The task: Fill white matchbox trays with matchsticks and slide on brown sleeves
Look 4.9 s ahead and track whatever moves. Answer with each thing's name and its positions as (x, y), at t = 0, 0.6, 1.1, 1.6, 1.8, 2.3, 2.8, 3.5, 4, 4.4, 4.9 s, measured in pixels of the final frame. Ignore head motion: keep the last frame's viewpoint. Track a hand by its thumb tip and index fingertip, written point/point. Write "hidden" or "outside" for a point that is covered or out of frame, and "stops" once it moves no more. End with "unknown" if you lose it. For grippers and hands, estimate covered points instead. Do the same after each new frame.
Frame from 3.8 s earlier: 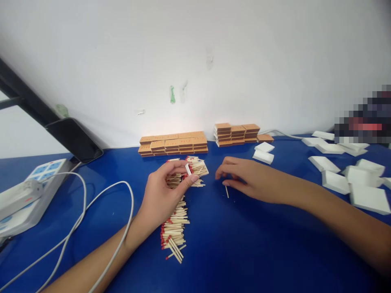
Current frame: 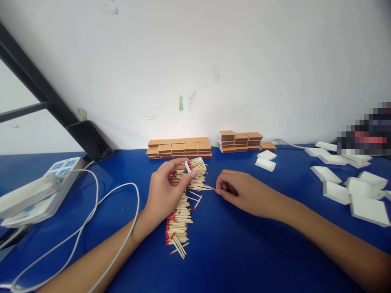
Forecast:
white matchbox tray full of matches: (195, 166) (196, 167) (200, 173) (213, 183) (208, 177) (206, 174) (208, 176) (212, 179) stops
few red-tipped matchsticks: (208, 188) (207, 192) (217, 170) (213, 168) (214, 166) (211, 172) (210, 177) hidden hidden hidden hidden
left hand: (194, 172)/(188, 160) (195, 173)/(189, 161) (201, 180)/(196, 169) (213, 191)/(205, 176) (208, 183)/(202, 173) (205, 181)/(199, 170) (207, 183)/(202, 172) (210, 186)/(204, 173) (213, 189)/(206, 175) (215, 194)/(208, 178) (213, 189)/(207, 176)
right hand: (221, 190)/(221, 193) (216, 188)/(218, 193) (225, 169)/(227, 174) (218, 168)/(219, 175) (220, 168)/(221, 174) (220, 170)/(222, 175) (219, 175)/(218, 168) (219, 175)/(219, 178) (213, 180)/(215, 173) (212, 182)/(213, 183) (215, 176)/(211, 178)

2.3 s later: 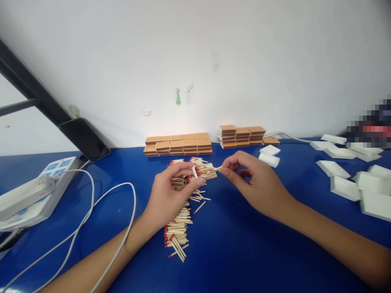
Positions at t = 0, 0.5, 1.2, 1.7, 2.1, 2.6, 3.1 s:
white matchbox tray full of matches: (205, 172) (208, 174) (212, 177) stops
left hand: (204, 179)/(199, 168) (206, 182)/(201, 170) (210, 185)/(203, 171) (213, 188)/(206, 173) (216, 193)/(208, 176) (214, 188)/(206, 174) (214, 189)/(207, 174)
right hand: (221, 168)/(222, 172) (219, 172)/(219, 165) (220, 173)/(220, 176) (213, 178)/(215, 170) (212, 180)/(213, 181) (215, 174)/(211, 176) (214, 176)/(211, 178)

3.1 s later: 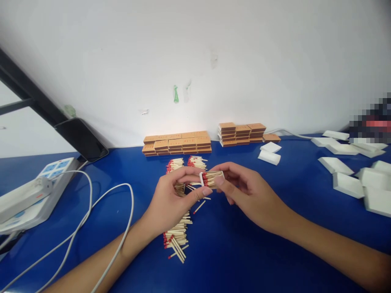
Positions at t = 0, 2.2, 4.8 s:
white matchbox tray full of matches: (213, 179) (202, 169) (202, 168)
left hand: (213, 189)/(206, 174) (201, 178)/(193, 166) (199, 176)/(193, 162)

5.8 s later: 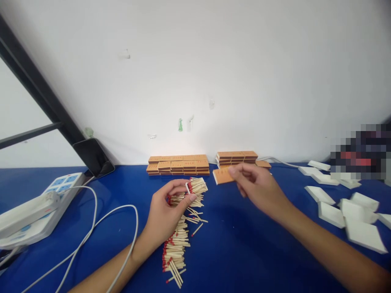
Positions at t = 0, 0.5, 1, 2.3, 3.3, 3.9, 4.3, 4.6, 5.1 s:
white matchbox tray full of matches: (197, 186) (201, 191) (204, 196) (197, 202) hidden hidden hidden hidden hidden
brown matchbox sleeve: (224, 175) (220, 189) (221, 193) (214, 202) (211, 208) (209, 201) (187, 178) (149, 162) (152, 165)
left hand: (196, 195)/(191, 184) (199, 199)/(194, 187) (203, 204)/(198, 190) (203, 202)/(200, 198) (211, 218)/(210, 193) (204, 207)/(203, 191) (182, 185)/(183, 173) (145, 166)/(142, 160) (150, 169)/(146, 162)
right hand: (229, 167)/(234, 180) (225, 184)/(232, 200) (226, 185)/(230, 201) (220, 197)/(227, 212) (217, 207)/(207, 194) (215, 210)/(211, 193) (219, 199)/(218, 179) (231, 183)/(229, 177) (254, 165)/(257, 171)

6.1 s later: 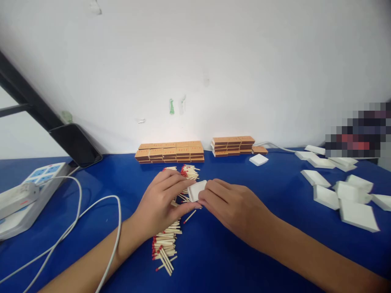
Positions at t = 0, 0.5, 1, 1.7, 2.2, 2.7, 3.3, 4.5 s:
white matchbox tray: (198, 191) (182, 170) (183, 172) (197, 190) (200, 193) (180, 170) (198, 190) (184, 175)
few red-tipped matchsticks: (189, 216) (190, 216) (210, 186) (201, 196) (201, 198) hidden hidden hidden
few red-tipped matchsticks: hidden hidden hidden hidden hidden (187, 203) (206, 184) hidden
left hand: (202, 208)/(203, 182) (183, 179)/(181, 162) (184, 181)/(182, 165) (200, 203)/(201, 181) (204, 207)/(204, 182) (183, 176)/(181, 162) (201, 202)/(200, 178) (187, 182)/(184, 167)
right hand: (204, 197)/(204, 206) (197, 213)/(199, 211) (219, 182)/(221, 187) (209, 193)/(210, 196) (210, 191)/(210, 196) (195, 203)/(196, 207) (214, 181)/(216, 186) (211, 191)/(212, 197)

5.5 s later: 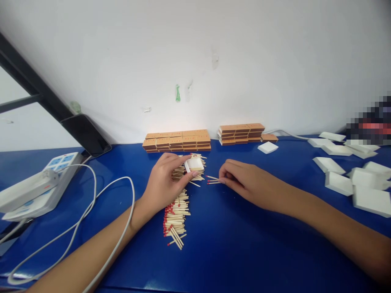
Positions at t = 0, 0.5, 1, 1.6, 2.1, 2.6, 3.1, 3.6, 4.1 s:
white matchbox tray: (194, 165) (208, 177) (198, 164) (194, 160) (190, 160) (204, 172) (189, 157) stops
few red-tipped matchsticks: hidden hidden hidden (194, 184) (207, 176) (206, 174) hidden hidden hidden
few red-tipped matchsticks: hidden hidden hidden hidden (194, 185) (194, 185) (194, 185) (194, 184) (207, 178)
left hand: (198, 172)/(195, 156) (211, 190)/(210, 168) (201, 174)/(198, 156) (198, 168)/(194, 153) (194, 167)/(189, 153) (208, 183)/(206, 163) (192, 164)/(188, 150) (193, 165)/(190, 151) (193, 166)/(189, 153)
right hand: (223, 177)/(225, 182) (217, 176)/(219, 180) (220, 177)/(220, 177) (201, 187)/(202, 187) (215, 174)/(216, 178) (215, 169)/(214, 174) (200, 184)/(200, 185) (202, 183)/(202, 184) (215, 175)/(215, 181)

